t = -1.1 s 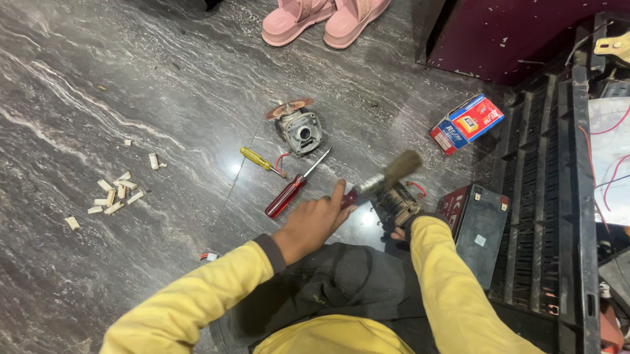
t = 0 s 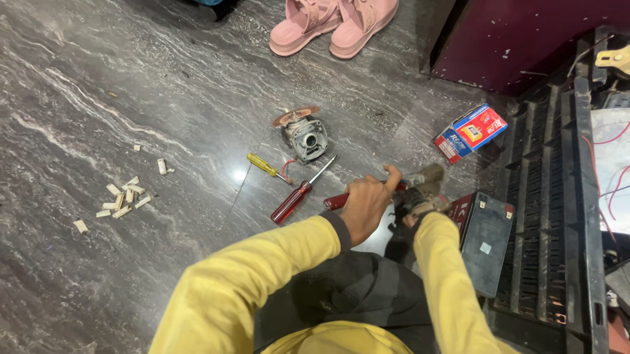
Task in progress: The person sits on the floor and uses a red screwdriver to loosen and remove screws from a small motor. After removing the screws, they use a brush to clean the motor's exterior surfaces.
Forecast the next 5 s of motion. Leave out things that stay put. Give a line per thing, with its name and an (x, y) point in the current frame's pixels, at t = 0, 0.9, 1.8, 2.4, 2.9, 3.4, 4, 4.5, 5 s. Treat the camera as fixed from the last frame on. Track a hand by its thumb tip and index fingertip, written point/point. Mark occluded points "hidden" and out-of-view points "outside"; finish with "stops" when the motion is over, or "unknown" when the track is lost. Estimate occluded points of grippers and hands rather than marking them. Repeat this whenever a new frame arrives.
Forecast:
paintbrush with dark red handle: (392, 189) (394, 142) (392, 135) (322, 183) (348, 183) (346, 188) stops
dark dusty motor with round rusty cap: (418, 201) (415, 195) (393, 201) (386, 197) (387, 200) (397, 201) (410, 174) (433, 194) (436, 201)
left hand: (375, 197)/(388, 167) (389, 163)/(384, 131) (383, 153)/(382, 122) (319, 193)/(315, 166) (347, 188)/(353, 160) (399, 171)/(368, 175) (428, 184)/(396, 142) (447, 210)/(418, 166) (445, 217)/(429, 166)
right hand: (439, 204)/(423, 201) (425, 203)/(409, 199) (387, 216)/(394, 215) (388, 216)/(397, 214) (392, 217)/(403, 213) (393, 216)/(405, 211) (432, 186)/(440, 177) (438, 206)/(464, 181) (425, 211)/(453, 187)

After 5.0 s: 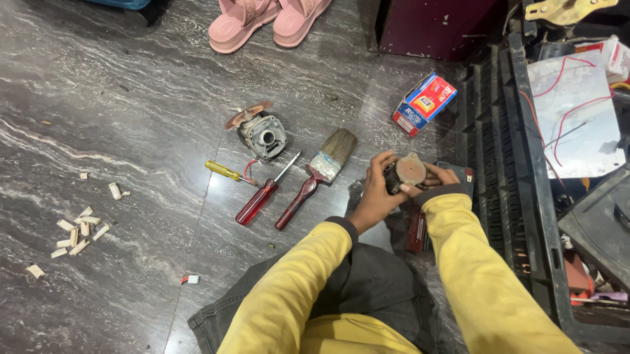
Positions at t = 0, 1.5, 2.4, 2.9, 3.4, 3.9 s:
paintbrush with dark red handle: (315, 179) (362, 159) (358, 163) (344, 142) (366, 161) (370, 160)
dark dusty motor with round rusty cap: (407, 175) (401, 189) (401, 181) stops
left hand: (416, 189)/(393, 142) (361, 171)/(346, 141) (365, 173)/(345, 153) (356, 142)/(337, 129) (369, 170)/(348, 158) (380, 170)/(354, 160)

